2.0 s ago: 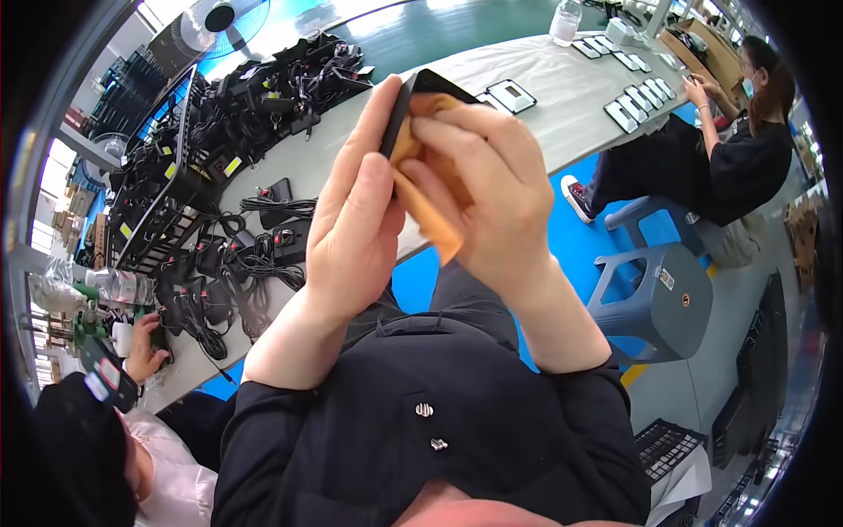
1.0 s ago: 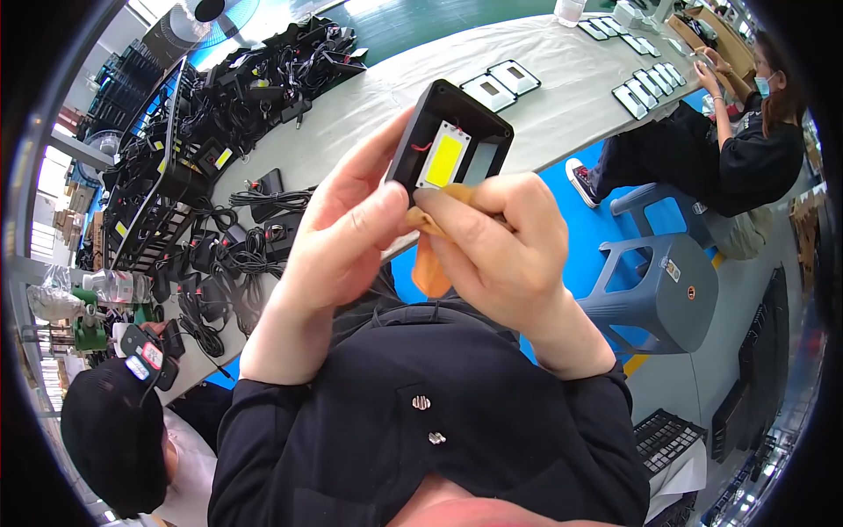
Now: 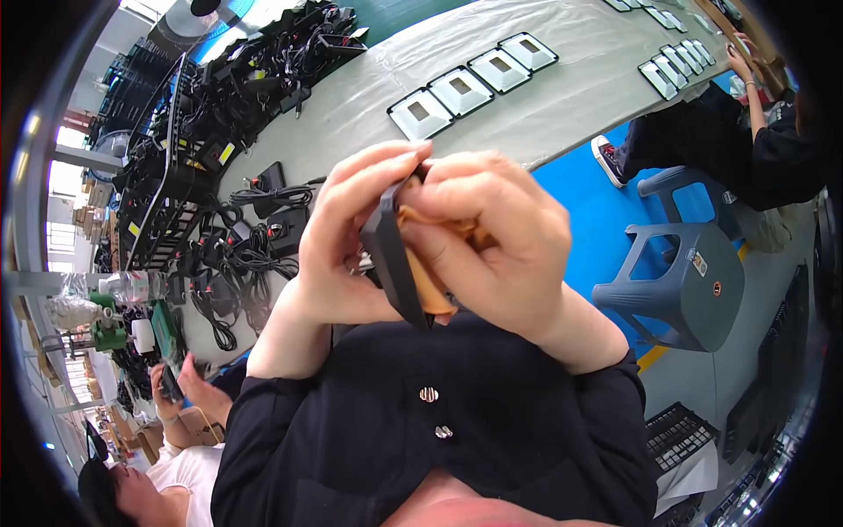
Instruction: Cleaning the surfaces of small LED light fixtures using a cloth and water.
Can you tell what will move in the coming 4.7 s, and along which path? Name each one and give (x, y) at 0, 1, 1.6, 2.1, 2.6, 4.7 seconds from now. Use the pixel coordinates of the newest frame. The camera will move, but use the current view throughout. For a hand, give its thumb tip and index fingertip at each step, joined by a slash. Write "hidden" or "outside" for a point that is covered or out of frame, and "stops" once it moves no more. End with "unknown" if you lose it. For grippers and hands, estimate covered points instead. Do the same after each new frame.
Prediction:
orange cleaning cloth: (432, 270) (500, 233) (495, 236) (512, 266) (539, 240) (570, 305)
black LED fixture with cable: (399, 250) (434, 110) (438, 120) (362, 140) (317, 152) (317, 152)
left hand: (452, 307)/(411, 155) (439, 134)/(411, 100) (445, 140)/(432, 94) (377, 151)/(364, 126) (159, 155)/(158, 151) outside
right hand: (406, 222)/(420, 199) (482, 210)/(483, 209) (477, 212)/(479, 208) (489, 225)/(496, 227) (524, 187)/(530, 189) (587, 247)/(592, 233)

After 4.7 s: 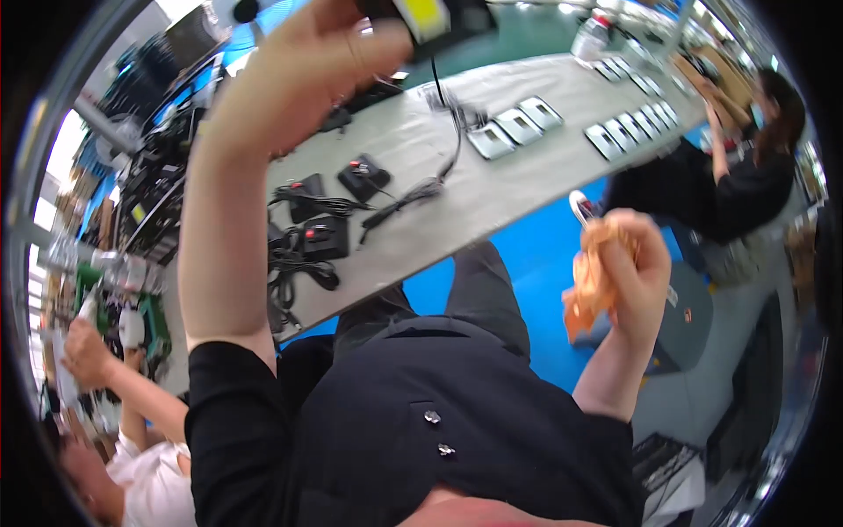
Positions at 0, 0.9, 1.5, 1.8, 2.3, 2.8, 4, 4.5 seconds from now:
orange cleaning cloth: (591, 279) (518, 217) (534, 269) (537, 258) (573, 228) (570, 230) (516, 225) (496, 300)
black LED fixture with cable: (428, 20) (486, 198) (494, 228) (500, 213) (486, 140) (475, 146) (473, 170) (494, 156)
left hand: outside (485, 251)/(492, 160) (507, 292)/(517, 184) (500, 253)/(526, 163) (500, 157)/(478, 119) (488, 161)/(472, 125) (478, 183)/(473, 150) (488, 168)/(490, 142)
right hand: (600, 237)/(602, 228) (527, 209)/(530, 189) (521, 225)/(506, 214) (524, 200)/(506, 192) (587, 193)/(578, 185) (575, 199)/(567, 194) (494, 179)/(489, 161) (485, 251)/(486, 250)

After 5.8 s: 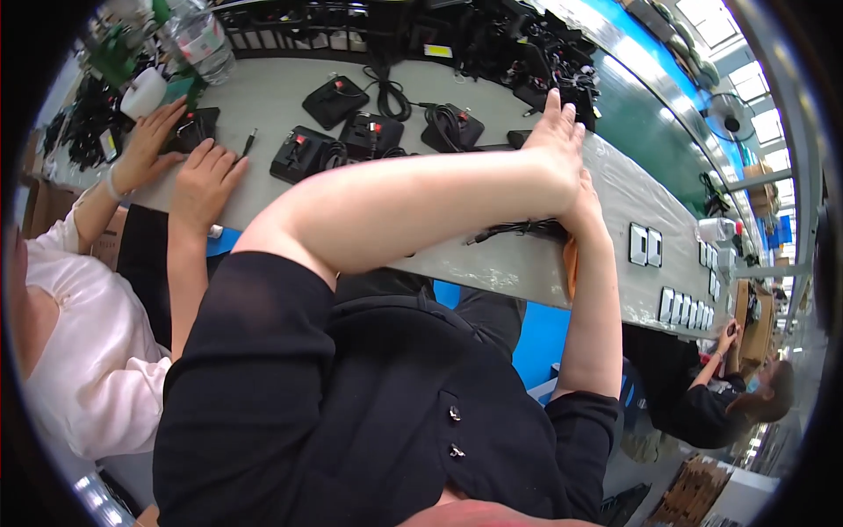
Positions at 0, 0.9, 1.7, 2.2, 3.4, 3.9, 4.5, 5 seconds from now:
orange cleaning cloth: (570, 263) hidden (574, 313) (577, 358) (590, 326) (590, 312) (590, 293) (586, 300)
black LED fixture with cable: (522, 140) (347, 92) (357, 130) stops
black LED fixture with cable: hidden (409, 105) (393, 97) stops
black LED fixture with cable: hidden hidden hidden hidden (572, 163) (558, 150) (575, 156) (548, 146)
left hand: (553, 175)/(564, 140) (392, 141)/(382, 110) outside outside (554, 198)/(551, 180) (551, 164)/(556, 173) (568, 218)/(585, 177) (562, 198)/(560, 156)
right hand: (526, 188)/(547, 154) (411, 140)/(451, 99) (592, 268)/(608, 240) (603, 328)/(612, 306) (598, 280)/(614, 262) (567, 216)/(577, 205) (582, 231)/(588, 224) (582, 253)/(578, 241)

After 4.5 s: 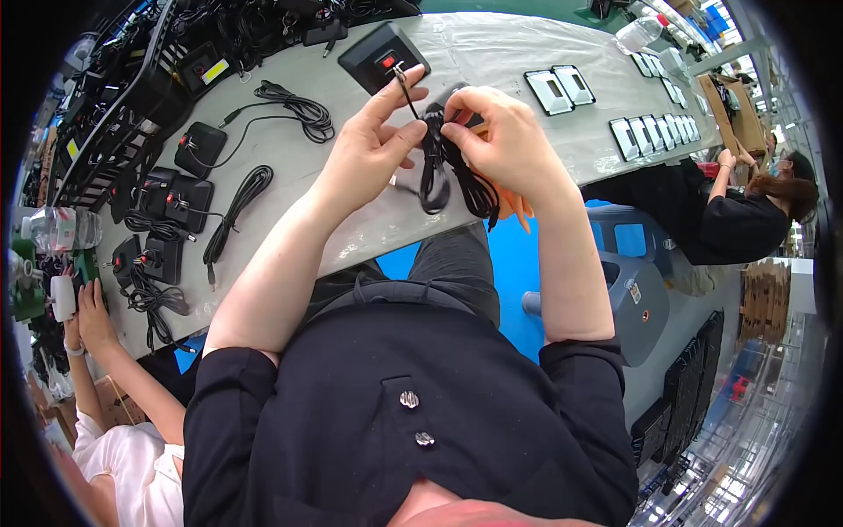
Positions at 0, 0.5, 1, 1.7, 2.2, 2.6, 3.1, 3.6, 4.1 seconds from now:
orange cleaning cloth: (507, 191) (504, 203) (496, 198) (467, 202) (610, 235) (646, 268) (550, 269) (540, 245) (600, 269)
black LED fixture with cable: (383, 59) (345, 74) (385, 76) (399, 72) (508, 177) (460, 187) (484, 204) (483, 200) (477, 182)
left hand: (422, 126)/(416, 70) (402, 111)/(379, 70) (431, 152)/(405, 82) (394, 161)/(413, 96) (468, 171)/(481, 83) (437, 158)/(481, 167) (450, 153)/(472, 156) (444, 151)/(474, 151) (437, 146)/(494, 144)
right hand: (450, 129)/(455, 116) (466, 153)/(451, 144) (437, 127)/(439, 122) (461, 198)/(462, 160) (562, 179)/(533, 157) (666, 230)/(681, 172) (509, 262)/(535, 256) (511, 234)/(536, 229) (597, 254)/(631, 227)

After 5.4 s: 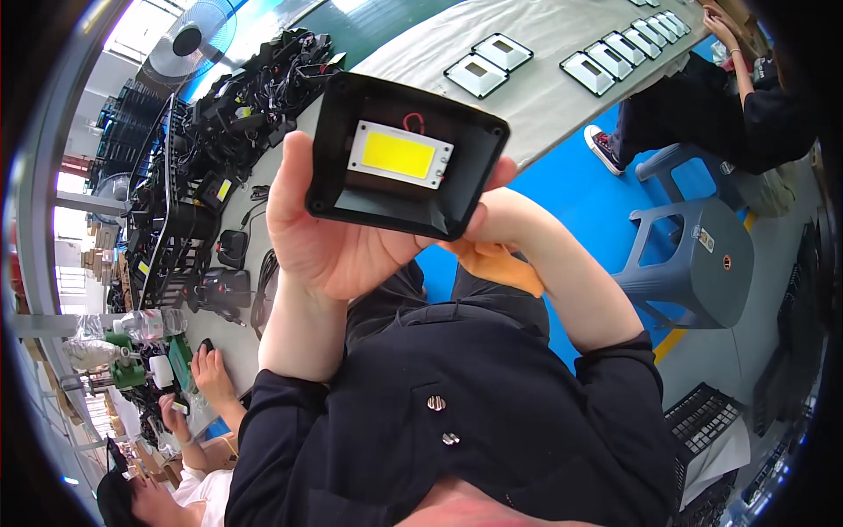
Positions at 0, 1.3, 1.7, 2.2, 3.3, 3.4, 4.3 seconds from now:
orange cleaning cloth: (498, 263) (593, 119) (581, 121) (565, 124) (394, 130) (397, 122) (454, 167)
black LED fixture with cable: (406, 155) (485, 73) (458, 86) (444, 84) (283, 207) (275, 219) (276, 217)
black LED fixture with cable: (381, 162) (381, 162) (381, 162) (381, 162) (381, 162) (381, 162) (413, 164)
left hand: (261, 121)/(436, 94) (488, 97)/(475, 54) (462, 109)/(452, 66) (458, 107)/(439, 73) (281, 226)/(277, 190) (269, 237)/(268, 194) (358, 207)/(393, 123)
right hand: (417, 221)/(411, 192) (538, 47)/(540, 40) (520, 90)/(505, 78) (497, 95)/(473, 81) (322, 132)/(316, 103) (336, 111)/(337, 84) (431, 161)/(433, 144)

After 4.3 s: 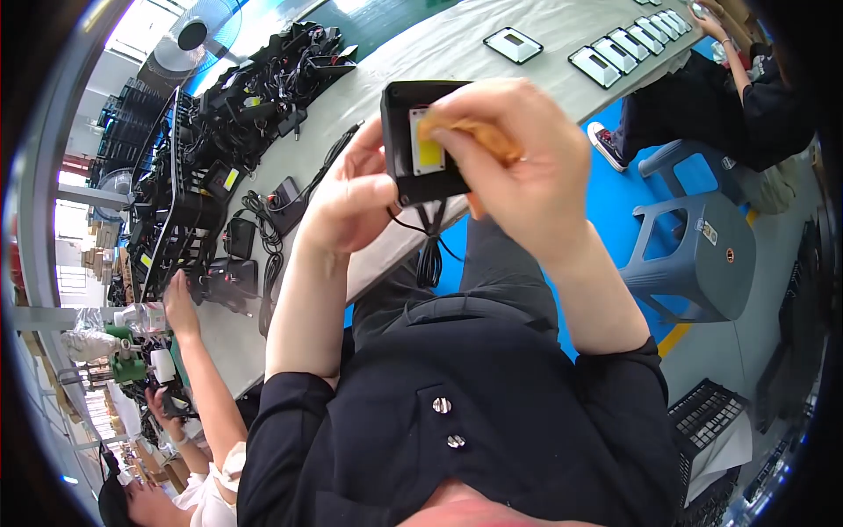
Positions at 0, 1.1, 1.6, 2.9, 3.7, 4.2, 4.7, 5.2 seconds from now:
orange cleaning cloth: (477, 138) (482, 197) (472, 152) (521, 179) (604, 184) (599, 181) (605, 129) (550, 111)
black LED fixture with cable: (432, 141) (420, 164) (427, 158) (507, 110) (512, 53) (516, 59) (509, 75) (513, 76)
left hand: (380, 179)/(410, 104) (358, 223)/(405, 126) (377, 217)/(410, 106) (508, 151)/(503, 51) (530, 59)/(496, 33) (521, 66)/(504, 42) (526, 40)/(503, 56) (499, 93)/(512, 56)
right hand: (453, 134)/(457, 114) (457, 167)/(446, 151) (453, 136)/(444, 119) (516, 98)/(508, 89) (604, 150)/(604, 144) (592, 150)/(593, 145) (553, 100)/(563, 73) (526, 94)/(530, 63)

